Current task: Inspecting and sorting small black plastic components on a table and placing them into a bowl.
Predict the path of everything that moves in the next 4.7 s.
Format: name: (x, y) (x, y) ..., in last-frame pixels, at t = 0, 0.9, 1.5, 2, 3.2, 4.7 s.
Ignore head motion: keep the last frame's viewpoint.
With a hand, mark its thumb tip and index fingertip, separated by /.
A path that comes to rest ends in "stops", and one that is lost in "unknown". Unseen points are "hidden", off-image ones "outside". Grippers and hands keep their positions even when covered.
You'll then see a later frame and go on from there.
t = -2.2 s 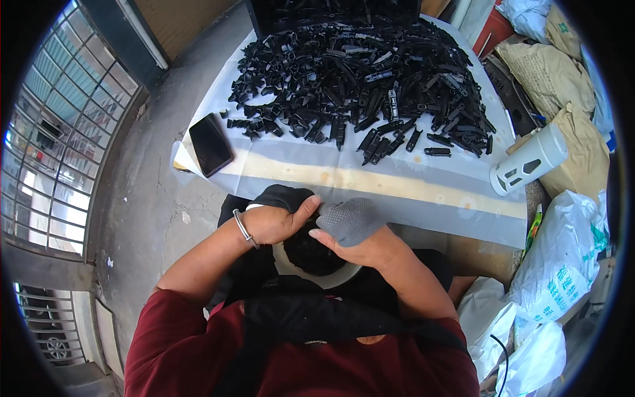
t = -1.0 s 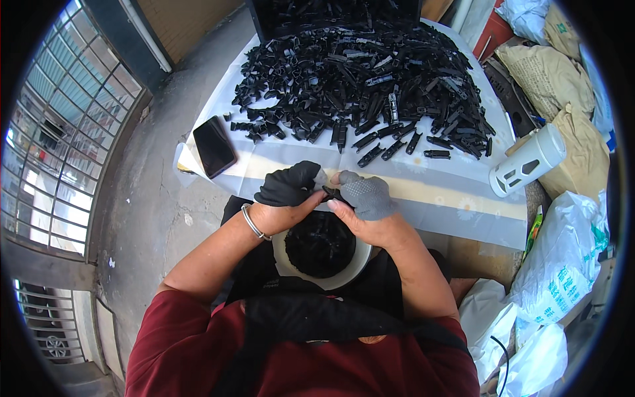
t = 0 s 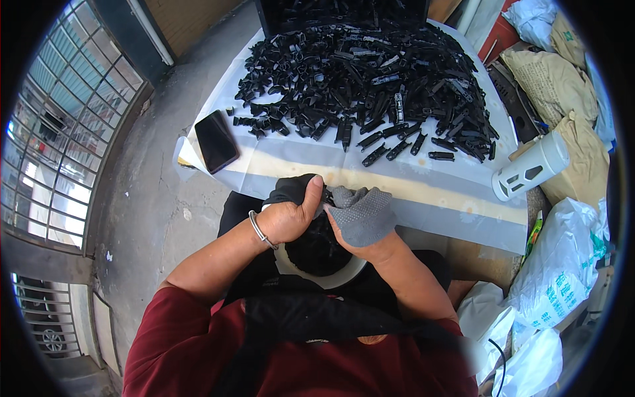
long black plastic clip: (375, 156) (371, 152) (337, 191) (322, 207) (331, 201) hidden
long black plastic clip: (398, 151) (398, 151) (398, 151) (398, 151) (398, 151) (335, 190)
small curved black plastic piece: hidden (313, 154) (313, 154) (313, 154) (313, 154) (321, 187)
left hand: (320, 181)/(319, 193) (308, 152)/(308, 139) (325, 193)/(329, 172) (313, 203)/(322, 201) (322, 181)/(318, 194) (314, 175)/(318, 193)
right hand: (328, 210)/(333, 201) (375, 169)/(376, 158) (332, 200)/(337, 191) (326, 216)/(330, 200) (344, 217)/(347, 200) (341, 204)/(345, 190)

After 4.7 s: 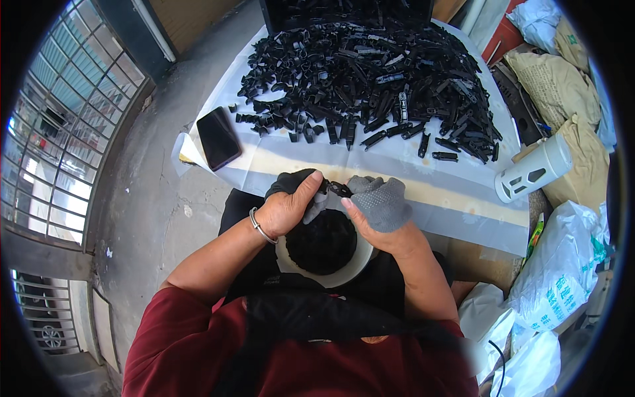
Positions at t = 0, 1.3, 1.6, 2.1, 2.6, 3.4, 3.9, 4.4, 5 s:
long black plastic clip: (374, 140) (366, 162) (330, 204) (333, 190) (321, 201) hidden hidden hidden hidden
long black plastic clip: hidden hidden hidden hidden hidden hidden hidden (411, 131) (337, 209)
small curved black plastic piece: hidden (317, 162) (321, 203) (322, 186) hidden hidden hidden hidden hidden
left hand: (317, 173)/(321, 192) (314, 165)/(313, 146) (328, 204)/(335, 174) (311, 170)/(318, 195) (320, 188)/(308, 195) (301, 136)/(300, 119) (294, 140)/(290, 122) (337, 165)/(333, 152) (333, 212)/(344, 188)
right hand: (344, 202)/(349, 189) (372, 168)/(377, 153) (327, 217)/(327, 199) (338, 203)/(343, 187) (327, 212)/(333, 200) (366, 162)/(371, 157) (431, 122)/(437, 123) (409, 139)/(413, 128) (336, 223)/(337, 201)

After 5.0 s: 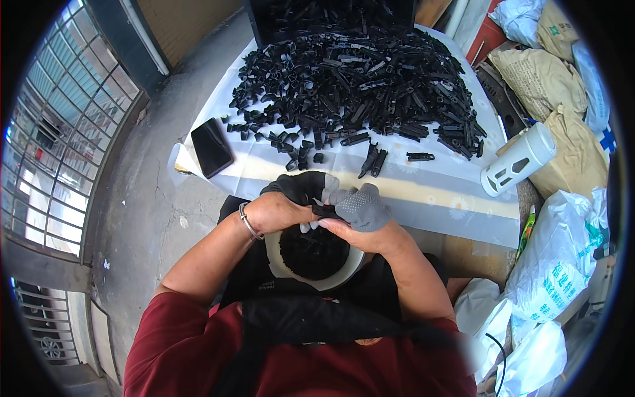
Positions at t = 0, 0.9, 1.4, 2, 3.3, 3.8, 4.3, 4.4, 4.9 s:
long black plastic clip: hidden hidden (356, 165) (328, 193) (309, 213) hidden hidden hidden hidden
long black plastic clip: (379, 163) (379, 163) (379, 163) (379, 163) (379, 163) (371, 165) (347, 177) (332, 183) (329, 189)
small curved black plastic piece: hidden hidden hidden hidden hidden hidden (305, 171) (316, 179) (315, 188)
left hand: (321, 213)/(332, 190) (313, 198)/(310, 209) (294, 165)/(291, 155) (310, 213)/(309, 196) (304, 202)/(294, 210) (304, 168)/(308, 160) (305, 170)/(302, 158) (311, 181)/(308, 177) (309, 176)/(315, 196)
right hand: (325, 224)/(325, 203) (315, 223)/(319, 211) (374, 169)/(367, 155) (330, 207)/(332, 188) (319, 218)/(322, 208) (385, 173)/(385, 162) (345, 191)/(354, 177) (331, 199)/(339, 183) (334, 203)/(341, 193)

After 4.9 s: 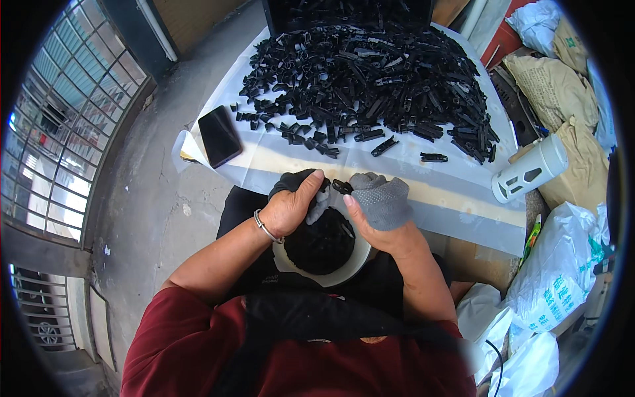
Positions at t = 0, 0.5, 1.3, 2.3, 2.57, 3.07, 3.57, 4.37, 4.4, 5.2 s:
long black plastic clip: (342, 187) (326, 199) hidden hidden hidden hidden hidden hidden hidden hidden
long black plastic clip: (384, 146) (384, 146) (341, 172) (333, 190) (329, 196) hidden hidden hidden hidden hidden
long black plastic clip: (434, 157) (434, 157) (434, 157) (434, 157) (434, 157) (400, 160) (360, 165) (347, 184) (345, 186) (322, 200)
small curved black plastic piece: hidden hidden hidden (326, 149) (326, 149) (327, 148) (324, 161) (331, 184) (330, 184) hidden
left hand: (320, 171)/(325, 192) (320, 185)/(319, 198) (329, 167)/(326, 164) (318, 176)/(319, 191) (323, 185)/(320, 194) (322, 151)/(318, 144) (319, 160)/(320, 150) (324, 177)/(329, 189) (322, 176)/(327, 189) (316, 194)/(310, 201)
right hand: (345, 200)/(352, 190) (325, 208)/(332, 191) (345, 184)/(348, 167) (341, 207)/(347, 191) (335, 205)/(340, 196) (420, 155)/(428, 154) (363, 184)/(368, 169) (348, 201)/(354, 188) (351, 203)/(356, 190) (327, 211)/(332, 201)

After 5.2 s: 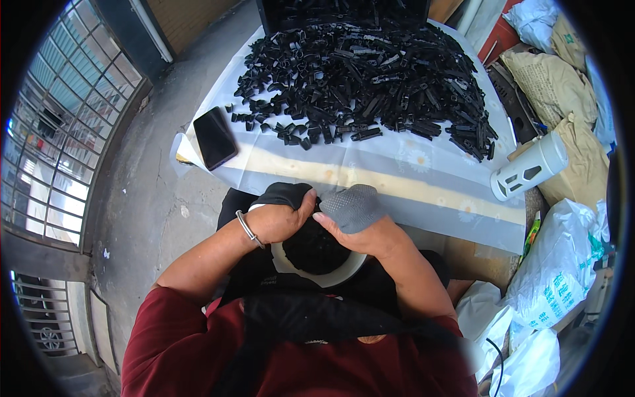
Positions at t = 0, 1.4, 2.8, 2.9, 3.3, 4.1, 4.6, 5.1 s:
long black plastic clip: hidden hidden hidden hidden (335, 167) (329, 186) (318, 192) (312, 193)
left hand: (314, 195)/(308, 203) (316, 181)/(325, 193) (322, 144)/(314, 132) (322, 146)/(319, 137) (320, 166)/(323, 145) (306, 167)/(312, 188) (309, 180)/(307, 193) (306, 178)/(311, 194)
right hand: (324, 213)/(330, 202) (321, 200)/(330, 186) (371, 135)/(377, 127) (367, 141)/(370, 131) (340, 175)/(345, 158) (335, 201)/(339, 183) (319, 201)/(324, 199) (310, 206)/(315, 192)

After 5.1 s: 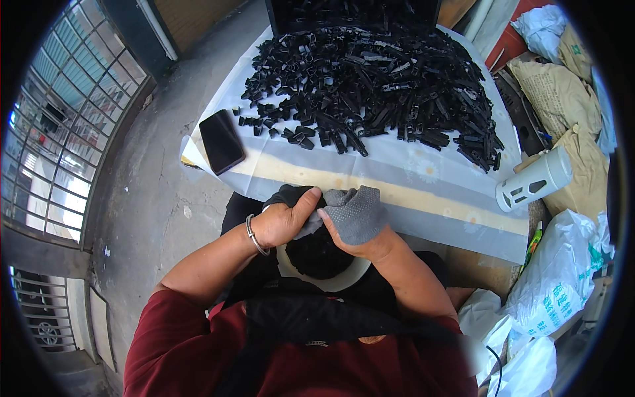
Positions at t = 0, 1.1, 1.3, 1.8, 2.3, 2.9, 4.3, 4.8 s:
long black plastic clip: (358, 144) (335, 178) (332, 187) (332, 186) (323, 201) hidden hidden hidden
long black plastic clip: (338, 143) (338, 143) (338, 143) (338, 143) (338, 143) (346, 148) (321, 205) hidden
small curved black plastic piece: hidden (326, 150) (326, 150) (326, 150) (326, 150) (326, 168) hidden hidden
left hand: (316, 186)/(319, 202) (331, 172)/(327, 174) (330, 175)/(329, 190) (317, 165)/(321, 187) (317, 188)/(308, 199) (322, 168)/(317, 164) (317, 197)/(316, 197) (307, 154)/(304, 143)
right hand: (319, 214)/(324, 200) (337, 188)/(342, 171) (333, 198)/(336, 182) (343, 199)/(348, 186) (325, 204)/(336, 200) (354, 162)/(358, 154) (324, 221)/(327, 213) (394, 157)/(383, 140)

